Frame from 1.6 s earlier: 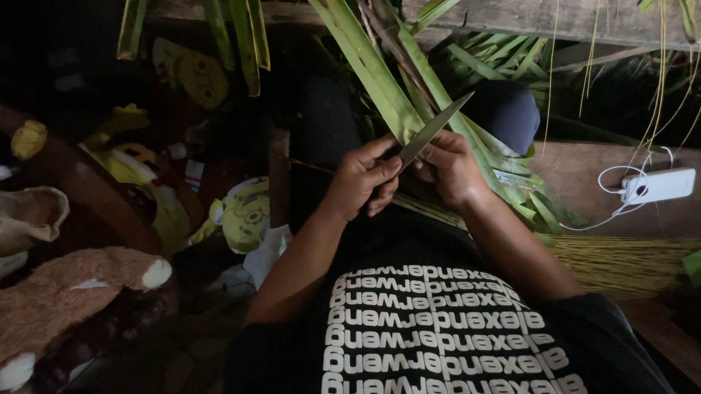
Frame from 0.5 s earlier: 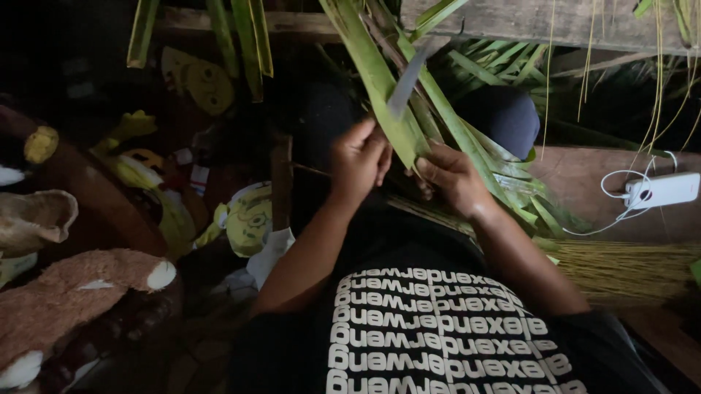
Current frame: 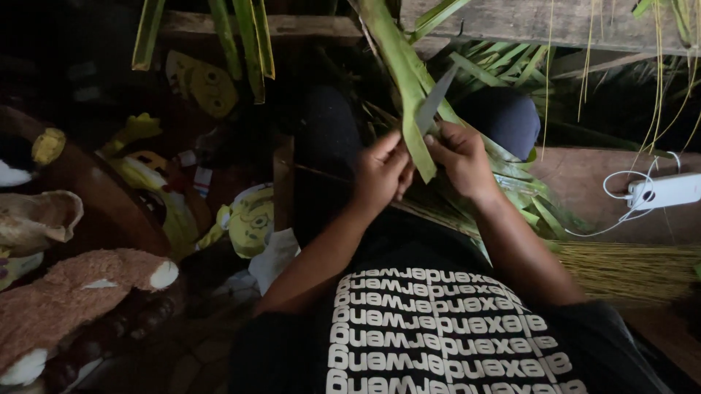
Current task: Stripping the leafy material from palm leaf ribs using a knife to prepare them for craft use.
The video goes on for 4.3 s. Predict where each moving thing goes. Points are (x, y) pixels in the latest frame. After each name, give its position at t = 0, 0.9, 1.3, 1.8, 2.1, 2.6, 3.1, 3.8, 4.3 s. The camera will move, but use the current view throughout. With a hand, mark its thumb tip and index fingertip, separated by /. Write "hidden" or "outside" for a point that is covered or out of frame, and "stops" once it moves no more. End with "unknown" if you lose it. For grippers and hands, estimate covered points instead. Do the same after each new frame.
knife with black handle: (425, 116) (388, 80) (394, 78) (372, 57) (380, 58) (379, 51) (371, 49) (374, 51) (342, 54)
palm leaflet with thin rib: (403, 74) (381, 77) (389, 78) (393, 85) (394, 81) (398, 81) (401, 85) (403, 90) (409, 92)
left hand: (403, 148)/(408, 125) (383, 117)/(376, 94) (394, 113)/(382, 89) (373, 99)/(360, 76) (385, 100)/(376, 75) (382, 96)/(373, 71) (375, 92)/(369, 69) (378, 93)/(371, 70) (346, 75)/(333, 54)
right hand: (414, 142)/(427, 160) (420, 126)/(416, 129) (417, 111)/(417, 120) (424, 108)/(423, 111) (418, 101)/(414, 104) (421, 104)/(416, 102) (426, 106)/(423, 105) (420, 103)/(416, 100) (429, 104)/(427, 102)

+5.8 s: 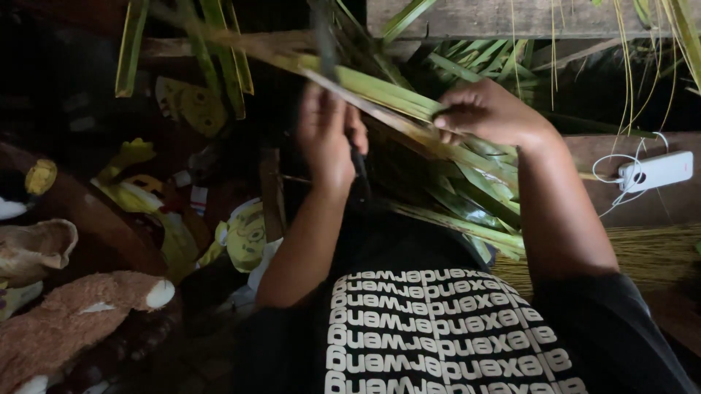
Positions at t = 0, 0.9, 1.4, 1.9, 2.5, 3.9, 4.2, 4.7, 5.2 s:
knife with black handle: (330, 72) (357, 94) (382, 104) (439, 132) (497, 127) (435, 114) (379, 77) (403, 84) (401, 82)
palm leaflet with thin rib: (378, 92) (322, 61) (321, 64) (341, 62) (416, 62) (381, 67) (393, 83) (376, 75) (379, 77)
left hand: (335, 97)/(332, 76) (355, 117)/(328, 84) (377, 124)/(371, 90) (424, 151)/(422, 111) (482, 139)/(485, 110) (423, 137)/(427, 107) (373, 98)/(376, 74) (397, 116)/(390, 90) (395, 113)/(386, 90)
right hand: (438, 126)/(438, 130) (413, 114)/(415, 119) (428, 124)/(429, 136) (456, 128)/(444, 128) (500, 135)/(499, 135) (450, 132)/(445, 117) (448, 142)/(440, 125) (420, 104)/(408, 95) (419, 111)/(415, 101)

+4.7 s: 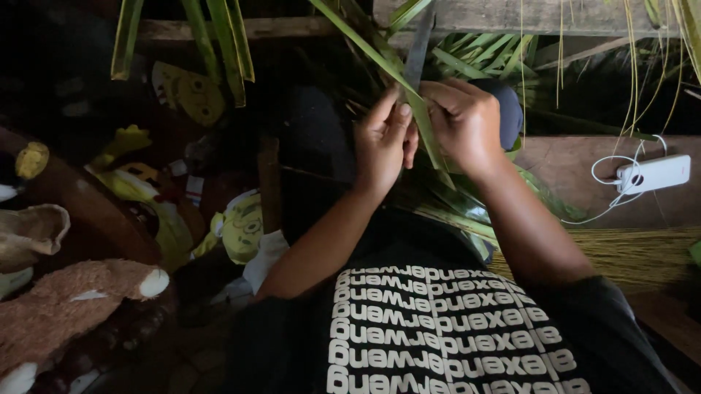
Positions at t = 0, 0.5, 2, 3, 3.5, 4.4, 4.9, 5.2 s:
knife with black handle: (412, 77) (409, 74) (402, 63) (409, 65) (398, 64) (314, 66) (434, 95) (402, 80)
palm leaflet with thin rib: (386, 66) (388, 68) (405, 83) (407, 82) (404, 89) (438, 50) (417, 64) (421, 75)
left hand: (404, 109)/(397, 82) (402, 106)/(393, 82) (400, 97)/(393, 77) (406, 100)/(403, 77) (397, 96)/(396, 73) (316, 77)/(255, 52) (432, 118)/(425, 69) (402, 95)/(394, 55)
right hand: (429, 97)/(417, 87) (427, 104)/(423, 94) (435, 98)/(427, 92) (430, 93)/(417, 82) (422, 100)/(412, 95) (457, 78)/(455, 78) (445, 96)/(447, 85) (440, 97)/(440, 89)

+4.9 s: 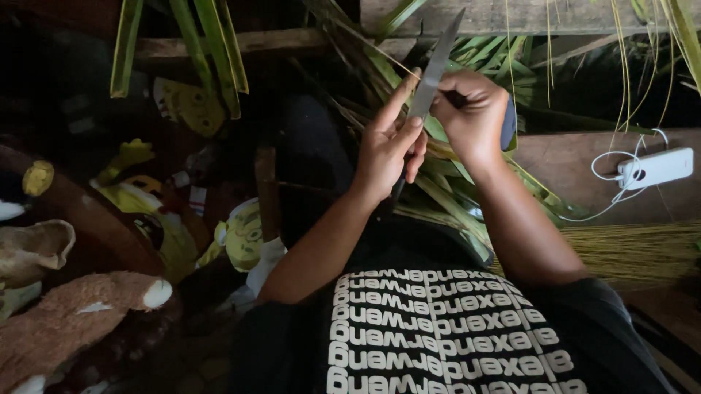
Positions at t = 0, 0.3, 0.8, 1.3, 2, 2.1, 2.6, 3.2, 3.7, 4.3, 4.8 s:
knife with black handle: (423, 98) (391, 85) (334, 67) (422, 107) (383, 97) (387, 97) (317, 70) (408, 105) (420, 110) (354, 79) (421, 112)
palm leaflet with thin rib: (405, 69) (410, 80) (397, 77) (399, 69) (404, 82) (404, 83) (427, 78) (401, 80) (398, 75) (392, 85) (383, 75)
left hand: (422, 121)/(413, 74) (391, 100)/(382, 60) (341, 87)/(316, 50) (420, 131)/(412, 84) (383, 111)/(372, 67) (388, 114)/(381, 71) (325, 88)/(299, 50) (408, 124)/(392, 81) (418, 133)/(410, 90) (356, 97)/(346, 58) (417, 134)/(407, 92)
right hand: (435, 98)/(436, 88) (430, 100)/(428, 92) (433, 101)/(433, 94) (436, 103)/(433, 97) (427, 102)/(427, 95) (426, 105)/(426, 98) (449, 102)/(450, 99) (427, 100)/(430, 101) stops

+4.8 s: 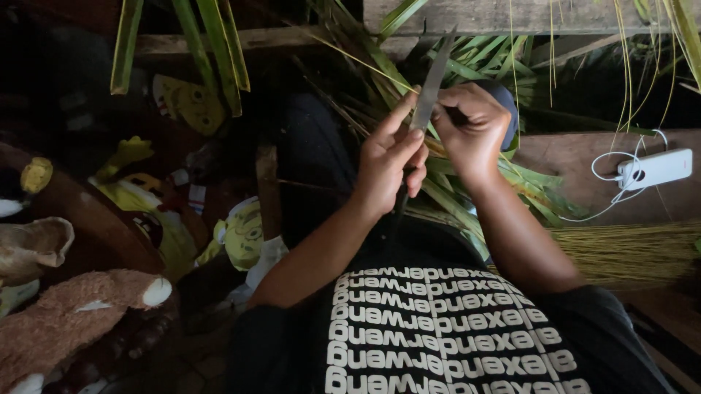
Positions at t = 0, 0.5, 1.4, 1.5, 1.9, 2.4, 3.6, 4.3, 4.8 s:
knife with black handle: (423, 112) (354, 83) (427, 113) (434, 115) (441, 124) (424, 113) (395, 97) (395, 98) (341, 78)
palm leaflet with thin rib: (386, 74) (390, 83) (387, 63) (388, 62) (391, 69) (381, 70) (386, 79) (379, 79) (384, 93)
left hand: (419, 134)/(410, 92) (352, 97)/(338, 62) (419, 137)/(418, 89) (425, 141)/(424, 93) (432, 148)/(430, 97) (416, 138)/(409, 96) (392, 116)/(388, 74) (393, 119)/(380, 72) (343, 98)/(334, 58)
right hand: (432, 105)/(437, 104) (436, 105)/(436, 104) (443, 111)/(444, 107) (449, 112)/(450, 104) (446, 111)/(452, 113) (435, 111)/(434, 114) (434, 117)/(430, 115) (433, 118)/(430, 117) (439, 123)/(436, 123)

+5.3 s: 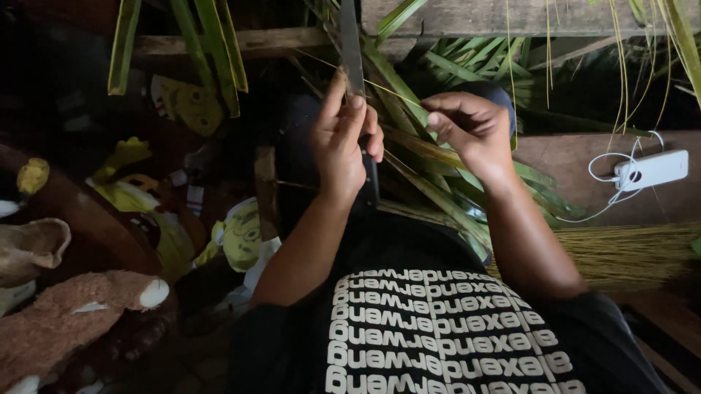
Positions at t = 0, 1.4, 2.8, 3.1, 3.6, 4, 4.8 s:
knife with black handle: (356, 83) (422, 113) (417, 117) (421, 119) (402, 106) (370, 90) (377, 95)
palm leaflet with thin rib: (383, 89) (379, 69) (381, 60) (382, 62) (376, 69) (368, 75) (359, 72)
left hand: (359, 104)/(347, 66) (415, 133)/(411, 91) (411, 139)/(403, 93) (410, 140)/(406, 97) (394, 126)/(390, 88) (368, 111)/(359, 69) (374, 116)/(364, 77)
right hand: (431, 118)/(429, 105) (435, 111)/(435, 108) (435, 107)/(428, 107) (435, 112)/(427, 110) (430, 113)/(425, 111) (428, 117)/(421, 121) (429, 128)/(423, 128)

